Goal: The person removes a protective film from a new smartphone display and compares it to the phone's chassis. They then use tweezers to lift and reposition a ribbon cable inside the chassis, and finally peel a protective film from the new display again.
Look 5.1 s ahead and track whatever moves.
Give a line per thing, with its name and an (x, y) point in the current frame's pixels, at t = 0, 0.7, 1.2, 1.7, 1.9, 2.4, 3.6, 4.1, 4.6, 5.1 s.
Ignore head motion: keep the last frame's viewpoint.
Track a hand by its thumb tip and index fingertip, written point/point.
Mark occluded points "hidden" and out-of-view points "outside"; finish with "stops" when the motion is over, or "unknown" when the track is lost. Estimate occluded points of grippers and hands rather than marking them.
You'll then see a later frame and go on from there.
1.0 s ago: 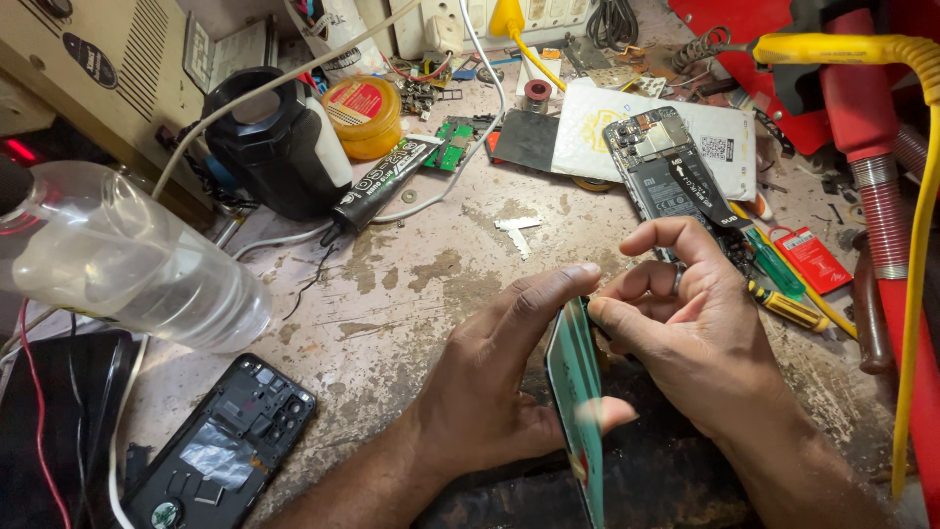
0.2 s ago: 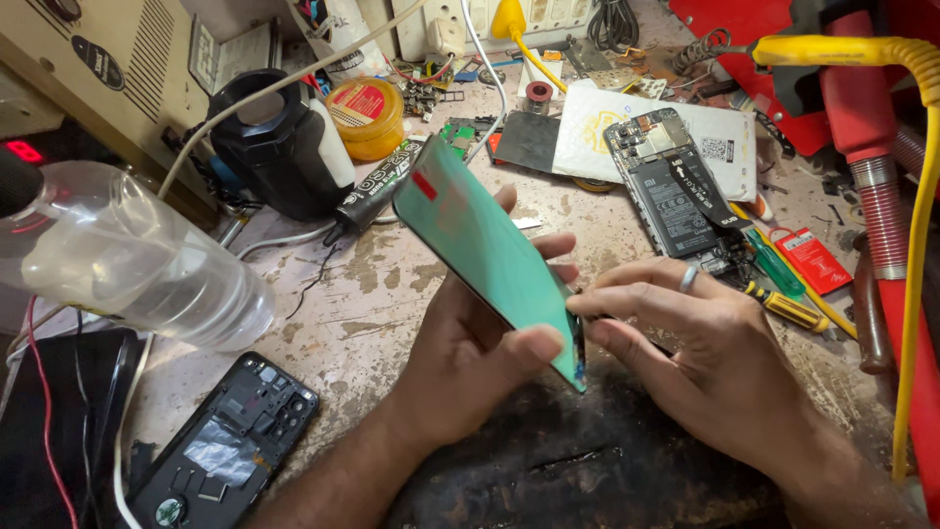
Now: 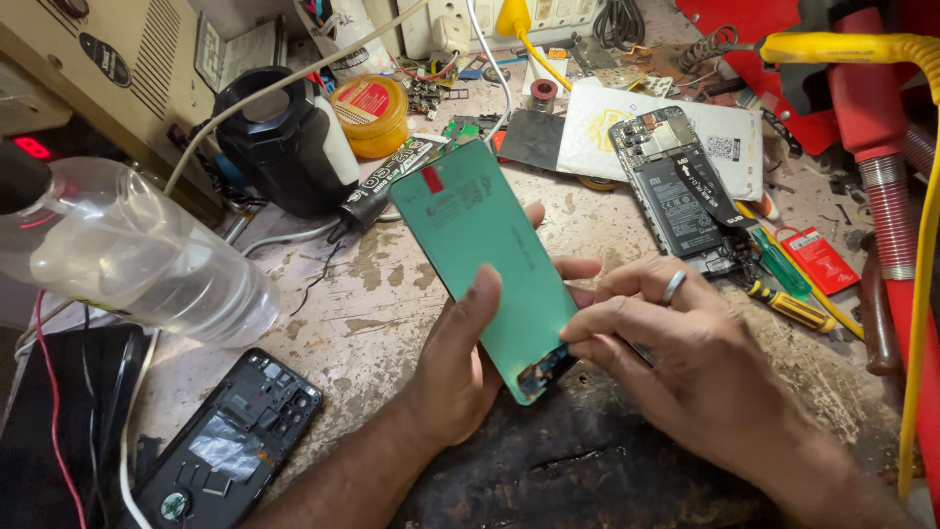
smartphone display with green film: (489, 269) (491, 274) (488, 274) (489, 268) (484, 267) (542, 216) (521, 233) (512, 236) stops
left hand: (469, 264)/(536, 215) (404, 254)/(553, 234) (404, 255)/(546, 232) (384, 256)/(551, 225) (389, 251)/(549, 220) (560, 344)/(558, 285) (554, 316)/(547, 282) (551, 311)/(544, 278) (557, 315)/(546, 281) (565, 315)/(562, 294)
right hand: (581, 352)/(572, 333) (546, 378)/(541, 361) (542, 372)/(535, 345) (542, 375)/(543, 275) (535, 377)/(543, 258) (601, 313)/(638, 208) (647, 296)/(595, 250) (595, 341)/(588, 247) (581, 344)/(590, 248) (580, 347)/(592, 246)

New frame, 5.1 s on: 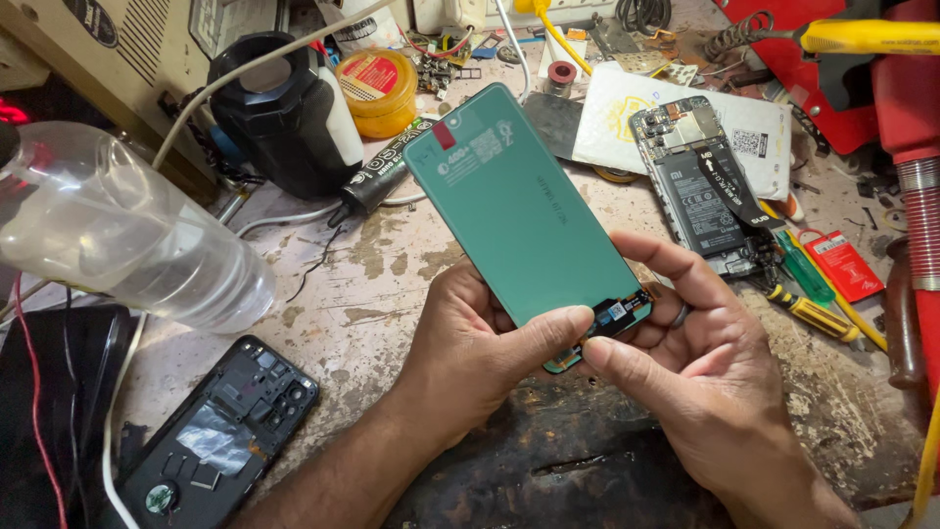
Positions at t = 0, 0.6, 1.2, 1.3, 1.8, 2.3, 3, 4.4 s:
smartphone display with green film: (524, 225) (491, 236) (486, 233) (487, 232) (487, 230) (483, 238) (483, 249) (769, 182)
left hand: (581, 315)/(577, 292) (573, 325)/(581, 290) (577, 320)/(587, 305) (580, 320)/(586, 302) (580, 323)/(583, 304) (573, 313)/(570, 285) (569, 306)/(571, 283) (694, 154)/(627, 152)
right hand: (595, 349)/(611, 241) (586, 366)/(594, 249) (628, 303)/(639, 297) (631, 300)/(642, 297) (630, 305)/(641, 299) (642, 305)/(621, 272) (636, 304)/(617, 275) (777, 237)/(747, 205)

